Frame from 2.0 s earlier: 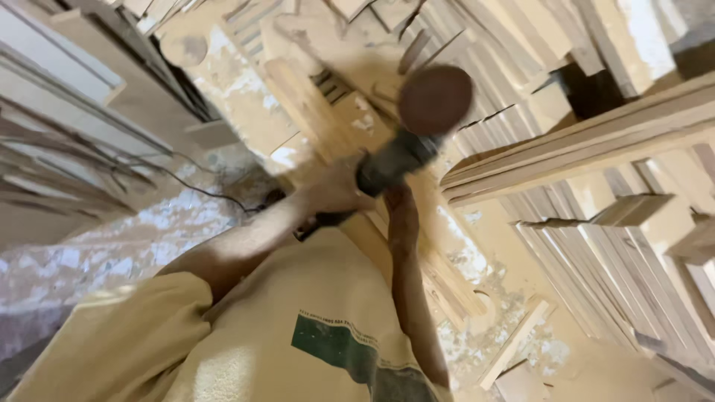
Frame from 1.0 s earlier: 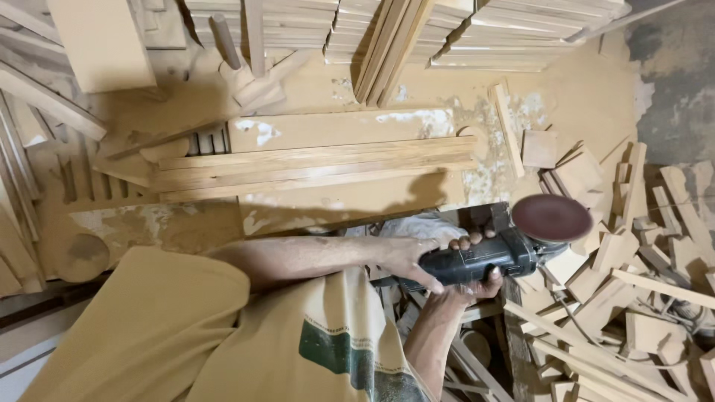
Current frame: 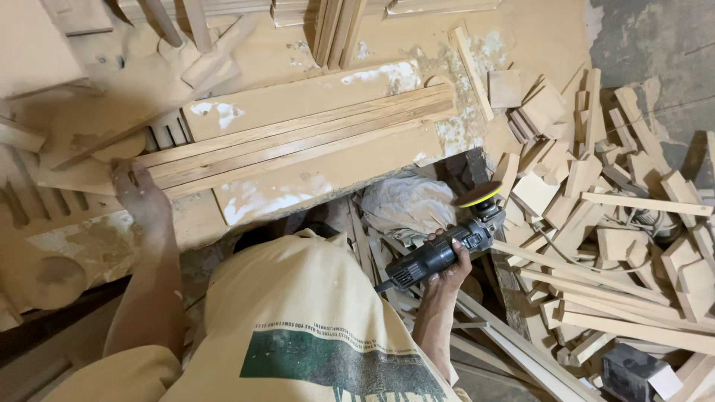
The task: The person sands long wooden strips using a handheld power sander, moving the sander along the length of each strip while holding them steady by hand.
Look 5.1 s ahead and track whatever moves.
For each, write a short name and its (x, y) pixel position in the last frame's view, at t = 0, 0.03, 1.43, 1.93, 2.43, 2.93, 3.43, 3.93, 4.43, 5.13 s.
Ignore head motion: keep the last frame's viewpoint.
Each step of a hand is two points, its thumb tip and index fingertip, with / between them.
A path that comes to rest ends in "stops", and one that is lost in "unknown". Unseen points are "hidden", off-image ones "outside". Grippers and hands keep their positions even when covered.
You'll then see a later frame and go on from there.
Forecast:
handheld power sander: (449, 248) (450, 248) (405, 149) (404, 135) (414, 147) (419, 159) (447, 157) (455, 154) (454, 123) (392, 136)
bundle of long wooden strips: (297, 137) (300, 136) (256, 144) (259, 143) (262, 139) (268, 140) (270, 144) (272, 141) (267, 144) (241, 150)
left hand: (133, 163)/(128, 156) (139, 160)/(126, 154) (306, 137)/(294, 114) (307, 139)/(296, 117) (306, 137)/(296, 115) (305, 137)/(297, 116) (306, 139)/(297, 118) (304, 141)/(294, 119) (304, 143)/(295, 122) (305, 134)/(297, 113)
right hand: (455, 244)/(449, 229) (456, 244)/(449, 229) (399, 169)/(412, 153) (398, 154)/(409, 140) (408, 165)/(418, 154) (410, 177)/(422, 167) (432, 174)/(446, 165) (440, 173)/(454, 163) (416, 146)/(426, 138) (388, 157)/(397, 138)

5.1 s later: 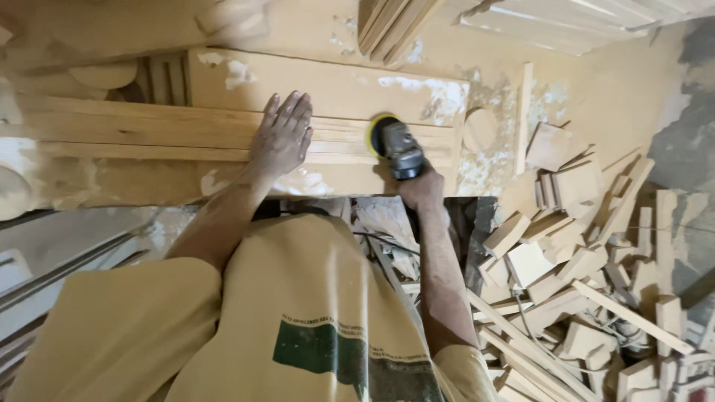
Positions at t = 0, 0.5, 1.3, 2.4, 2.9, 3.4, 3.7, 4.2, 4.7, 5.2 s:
handheld power sander: (406, 163) (399, 173) (391, 172) (448, 246) (439, 253) (424, 196) (347, 175) (376, 170) (418, 186) (388, 202)
bundle of long wooden strips: (229, 134) (244, 136) (253, 139) (259, 144) (317, 144) (316, 144) (309, 148) stops
left hand: (312, 130)/(312, 106) (310, 129)/(312, 104) (310, 129)/(313, 106) (289, 172)/(296, 125) (333, 171)/(344, 133) (262, 126)/(250, 98) (254, 125)/(247, 103) (250, 125)/(246, 102) stops
right hand: (392, 185)/(410, 166) (379, 194)/(397, 177) (370, 195)/(392, 177) (437, 238)/(444, 240) (423, 248)/(433, 251) (404, 213)/(426, 203) (332, 197)/(357, 172) (359, 192)/(378, 176) (395, 205)/(418, 195) (366, 223)/(387, 208)

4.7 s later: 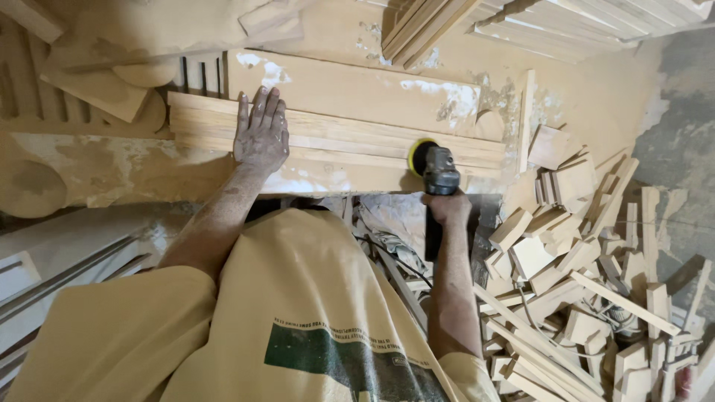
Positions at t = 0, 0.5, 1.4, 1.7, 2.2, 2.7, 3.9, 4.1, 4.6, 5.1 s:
handheld power sander: (440, 182) (413, 197) (374, 191) (344, 152) (359, 185) (388, 161) (454, 252) (470, 270) (489, 231) (510, 229)
bundle of long wooden strips: (337, 140) (337, 143) (341, 140) (341, 141) (338, 137) (341, 142) (346, 134) (346, 139) (317, 178) (269, 235)
left hand: (285, 124)/(282, 101) (284, 122)/(282, 99) (279, 119)/(272, 91) (261, 117)/(253, 90) (263, 119)/(256, 90) (263, 117)/(255, 90) (384, 162)/(388, 125) (375, 169)/(386, 132) (335, 208)/(309, 161) (261, 203)/(187, 241)
right hand: (420, 200)/(440, 191) (393, 217)/(411, 203) (366, 212)/(380, 197) (321, 169)/(352, 153) (355, 208)/(369, 181) (369, 180)/(389, 166) (449, 245)/(454, 245) (468, 262)/(469, 260) (488, 229)/(484, 224) (507, 230)/(511, 217)

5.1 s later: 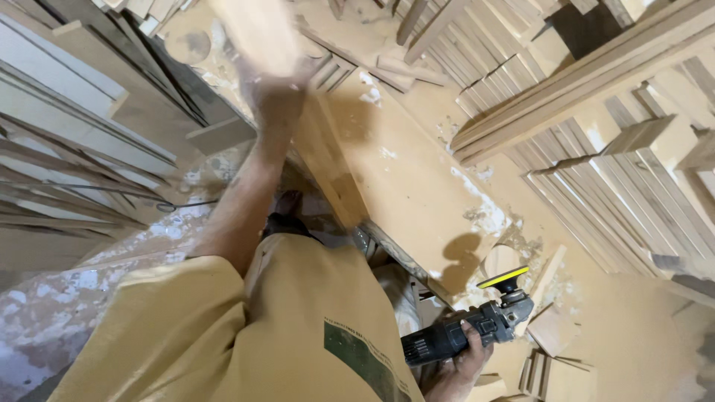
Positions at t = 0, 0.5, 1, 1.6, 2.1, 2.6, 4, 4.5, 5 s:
handheld power sander: (469, 328) (478, 342) (481, 338) (467, 349) (445, 341) (397, 325) (373, 310) stops
bundle of long wooden strips: (293, 95) (330, 102) (362, 105) (372, 135) (363, 133) (378, 133) stops
left hand: (310, 61)/(251, 39) (337, 83)/(316, 94) (377, 101)/(343, 97) (384, 126)/(362, 126) (363, 135)/(361, 138) (392, 130)/(388, 122) (380, 143)/(379, 143) (378, 143)/(386, 136) (373, 145)/(378, 142)
right hand: (466, 324)/(477, 320) (466, 341)/(468, 336) (461, 336)/(466, 336) (458, 345)/(454, 340) (445, 339)/(447, 329) (397, 320)/(412, 318) (371, 298)/(388, 304) stops

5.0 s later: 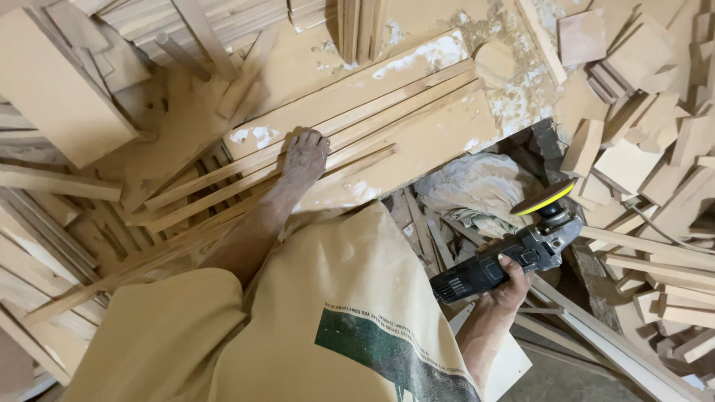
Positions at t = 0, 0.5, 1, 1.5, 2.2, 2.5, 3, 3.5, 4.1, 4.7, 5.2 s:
handheld power sander: (511, 257) (512, 258) (510, 256) (511, 255) (512, 259) (511, 258) (511, 261) (513, 261) (514, 260) (499, 244) (474, 170)
bundle of long wooden strips: (318, 142) (319, 141) (316, 143) (317, 145) (312, 142) (314, 143) (314, 143) (314, 143) (310, 152) (298, 159) (290, 175)
long thin wooden strip: (209, 230) (209, 230) (209, 230) (209, 230) (209, 230) (230, 257) (308, 201) (305, 200) (299, 187) hidden hidden
left hand: (327, 151)/(325, 144) (334, 160)/(328, 156) (334, 166)/(328, 151) (332, 174)/(333, 166) (332, 161)/(328, 157) (328, 208)/(319, 194) (381, 162)/(380, 144) (309, 194)/(305, 181) (335, 165)/(329, 156) (312, 182)/(291, 142) (335, 144)/(317, 125)
right hand: (501, 258)/(509, 240) (500, 260)/(508, 240) (498, 258)/(506, 239) (500, 259)/(510, 240) (498, 261)/(506, 240) (498, 259)/(505, 241) (496, 263)/(505, 243) (501, 265)/(506, 245) (505, 262)/(509, 235) (479, 254)/(487, 235) (456, 191)/(477, 176)

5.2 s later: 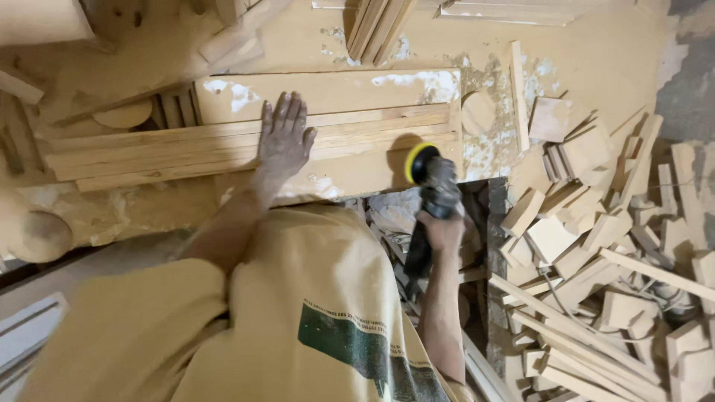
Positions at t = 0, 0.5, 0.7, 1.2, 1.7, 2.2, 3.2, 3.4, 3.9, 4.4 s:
handheld power sander: (436, 201) (418, 143) (457, 142) (446, 147) (406, 165) (408, 172) (474, 170) (468, 174) (478, 157) (428, 140)
bundle of long wooden strips: (259, 145) (243, 145) (244, 146) (250, 145) (254, 146) (259, 147) (265, 140) (264, 144) (263, 145) (254, 144)
right hand: (414, 215)/(435, 208) (407, 165)/(418, 153) (441, 159)/(451, 153) (432, 165)/(439, 153) (401, 184)/(412, 165) (405, 193)/(416, 172) (458, 189)/(470, 184) (454, 189)/(467, 183) (466, 170)/(477, 165) (419, 162)/(428, 149)

